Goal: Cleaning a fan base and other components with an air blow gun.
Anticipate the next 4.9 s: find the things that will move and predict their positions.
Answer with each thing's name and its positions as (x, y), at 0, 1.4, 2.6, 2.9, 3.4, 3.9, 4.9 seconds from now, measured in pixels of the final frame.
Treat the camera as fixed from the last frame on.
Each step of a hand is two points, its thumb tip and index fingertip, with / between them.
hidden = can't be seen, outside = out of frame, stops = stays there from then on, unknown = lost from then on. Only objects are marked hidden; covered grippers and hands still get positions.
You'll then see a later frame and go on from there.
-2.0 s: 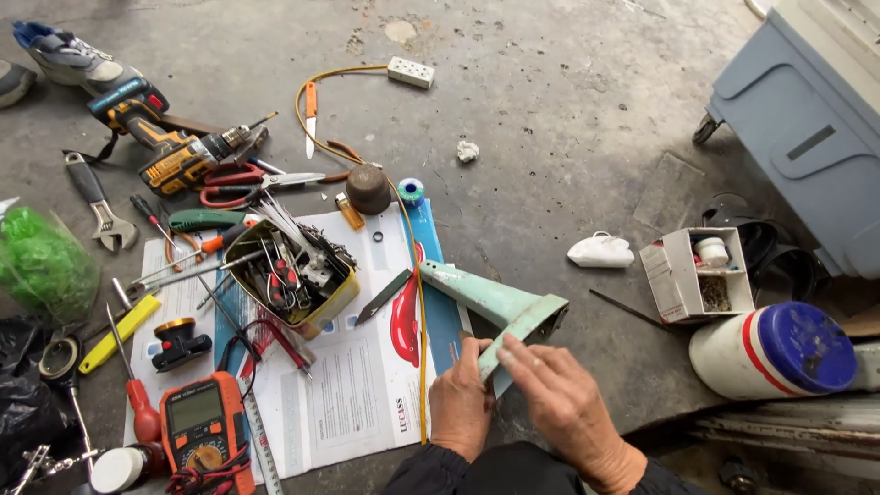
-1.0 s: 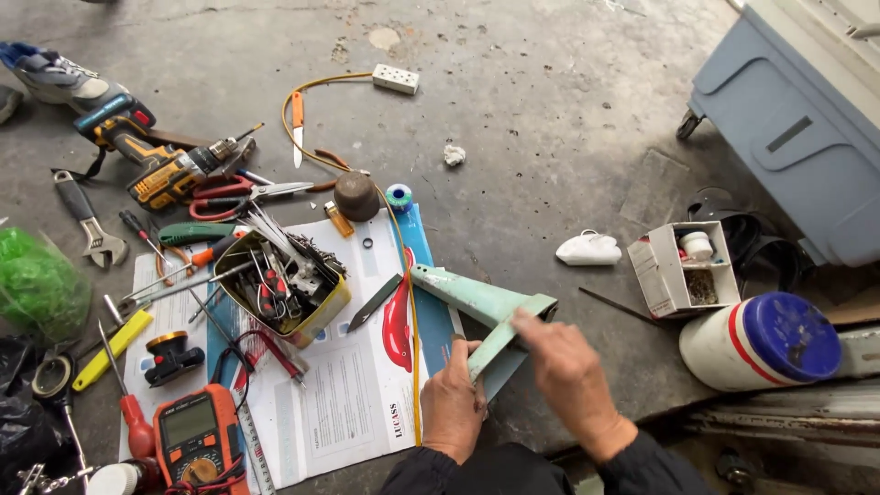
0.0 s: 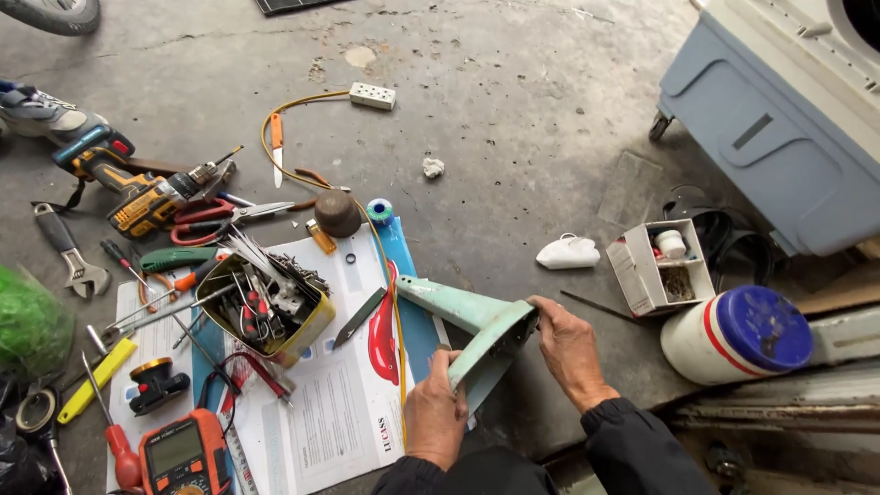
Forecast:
mint green fan base: (481, 325) (506, 362) (518, 366) (531, 391) (560, 441) (559, 458) (541, 411)
small piece of sandpaper: hidden hidden hidden hidden (618, 409) (618, 417) (537, 391)
left hand: (456, 390)/(460, 367) (505, 377)/(517, 359) (487, 405)/(510, 365) (496, 434)/(517, 391) outside/(513, 415) (520, 427)/(489, 391) (560, 363)/(539, 342)
right hand: (541, 320)/(531, 303) (562, 376)/(551, 359) (586, 361)/(575, 342) (598, 387)/(582, 364) (627, 427)/(619, 407) (620, 429)/(618, 414) (536, 394)/(539, 403)

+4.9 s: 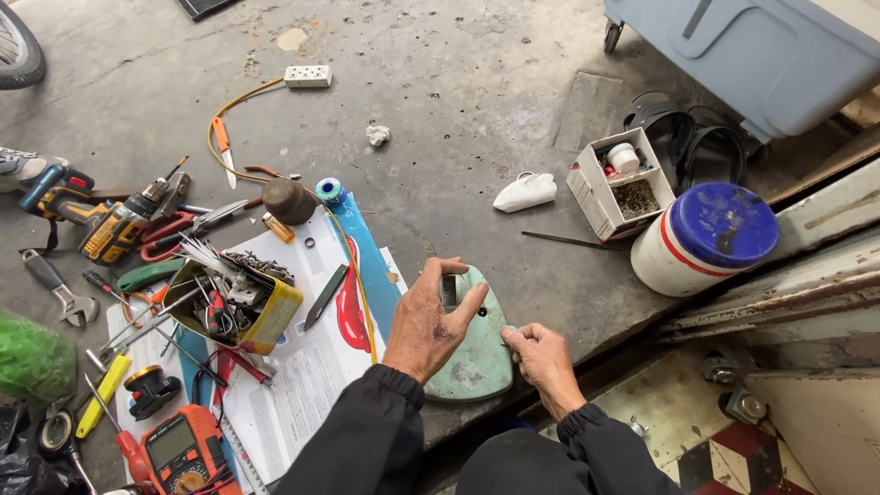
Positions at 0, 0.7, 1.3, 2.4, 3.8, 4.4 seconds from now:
small piece of sandpaper: (507, 330) hidden hidden hidden (506, 289) hidden
right hand: (506, 333)/(512, 342) (497, 306)/(506, 317) (494, 311)/(506, 322) (496, 316)/(511, 332) (507, 289)/(515, 298) (485, 314)/(493, 325)

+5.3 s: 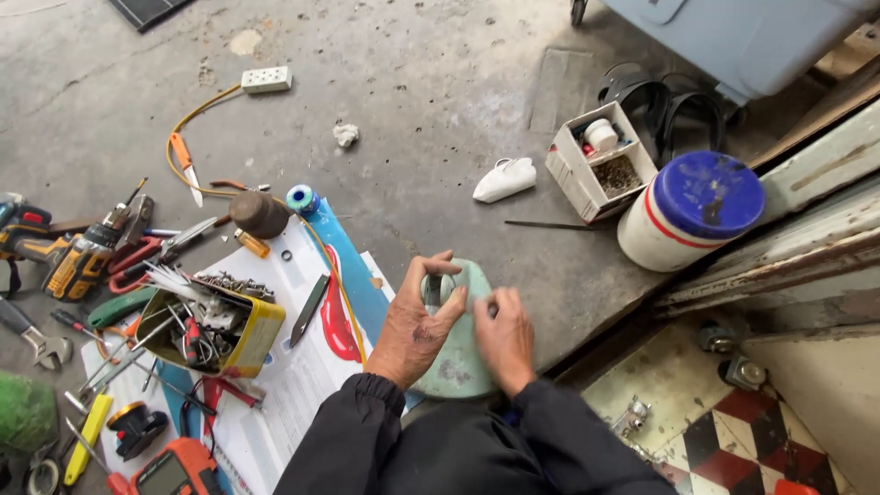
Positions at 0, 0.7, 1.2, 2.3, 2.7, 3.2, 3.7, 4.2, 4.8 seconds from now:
left hand: (465, 284)/(456, 269) (465, 297)/(460, 272) (466, 299)/(439, 272) (457, 305)/(445, 281) (457, 306)/(444, 281) (457, 302)/(445, 280) (459, 302)/(446, 279) (459, 304)/(448, 281) (451, 315)/(441, 280)
right hand: (477, 299)/(489, 311) (478, 340)/(494, 353) (474, 296)/(482, 309) (466, 308)/(478, 318) (466, 299)/(478, 307) (468, 310)/(480, 317) (491, 295)/(484, 289) (480, 315)/(470, 310) (510, 341)/(502, 328)

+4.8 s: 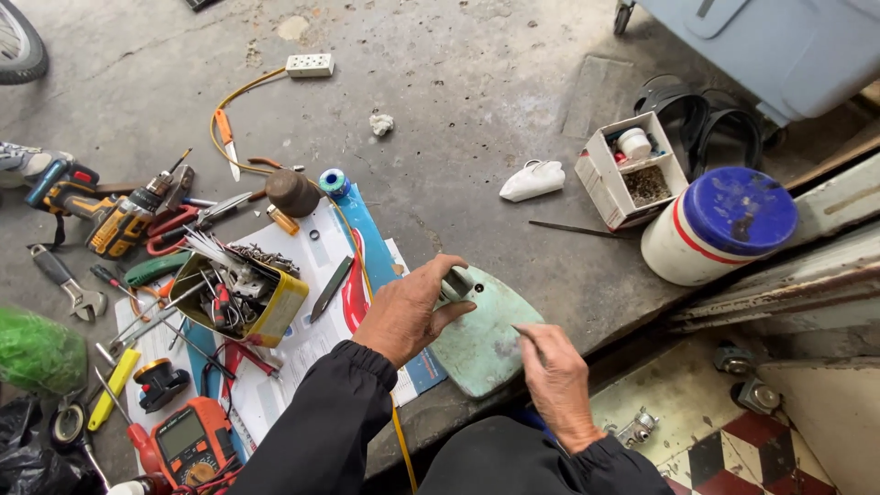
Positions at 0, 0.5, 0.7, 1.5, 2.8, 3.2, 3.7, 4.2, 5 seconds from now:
mint green fan base: (481, 330) (479, 308) (481, 314) (478, 299) (479, 299) (479, 299) (477, 292) (476, 301) (481, 301)
small piece of sandpaper: (523, 333) (540, 329) (520, 316) hidden hidden hidden hidden hidden hidden
left hand: (470, 307)/(464, 271) (475, 276)/(417, 289) (483, 291)/(430, 301) (483, 296)/(445, 294) (489, 296)/(448, 289) (488, 296)/(449, 289) (488, 299)/(450, 290) (487, 300)/(449, 293) (483, 304)/(447, 298)
right hand: (525, 340)/(517, 327) (546, 338)/(535, 329) (522, 324)/(514, 313) (471, 338)/(474, 307) (488, 332)/(480, 306) (494, 325)/(483, 299) (489, 334)/(478, 307) (490, 315)/(484, 288) (494, 348)/(488, 313)

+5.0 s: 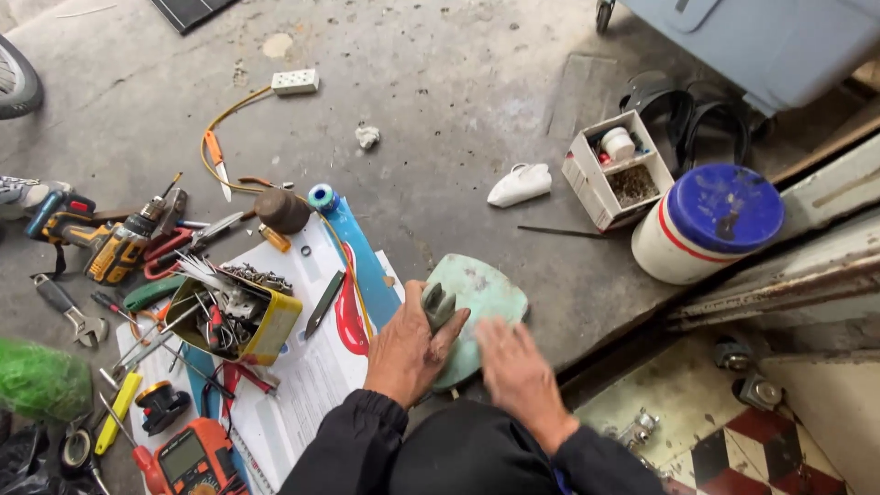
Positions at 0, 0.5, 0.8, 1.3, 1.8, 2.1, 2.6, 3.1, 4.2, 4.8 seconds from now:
left hand: (466, 313)/(431, 310) (460, 334)/(435, 316) (463, 344)/(444, 316) (479, 344)/(453, 317) (483, 345)/(455, 316) (485, 349)/(450, 321) (483, 356)/(454, 340) (483, 355)/(455, 333) stops
right hand: (485, 354)/(477, 320) (487, 342)/(486, 306) (495, 345)/(491, 310) (482, 396)/(492, 353) (488, 374)/(495, 334) (495, 376)/(501, 339) (491, 392)/(499, 352) (492, 368)/(500, 330) (491, 355)/(501, 315) (489, 349)/(497, 314)

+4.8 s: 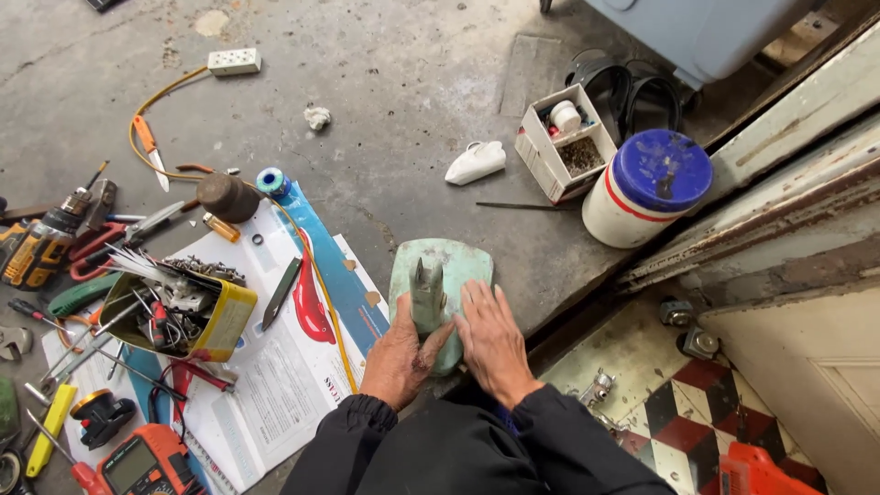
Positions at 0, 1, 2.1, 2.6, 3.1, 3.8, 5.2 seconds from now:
left hand: (450, 327)/(425, 308) (451, 328)/(412, 295) (449, 330)/(423, 299) (452, 327)/(421, 308) (449, 333)/(420, 292) (453, 317)/(417, 299) (460, 313)/(427, 282)
right hand: (457, 325)/(463, 290) (464, 339)/(472, 301) (458, 326)/(450, 291) (461, 294)/(449, 265) (460, 330)/(443, 300) (467, 336)/(464, 301) (470, 313)/(466, 279)

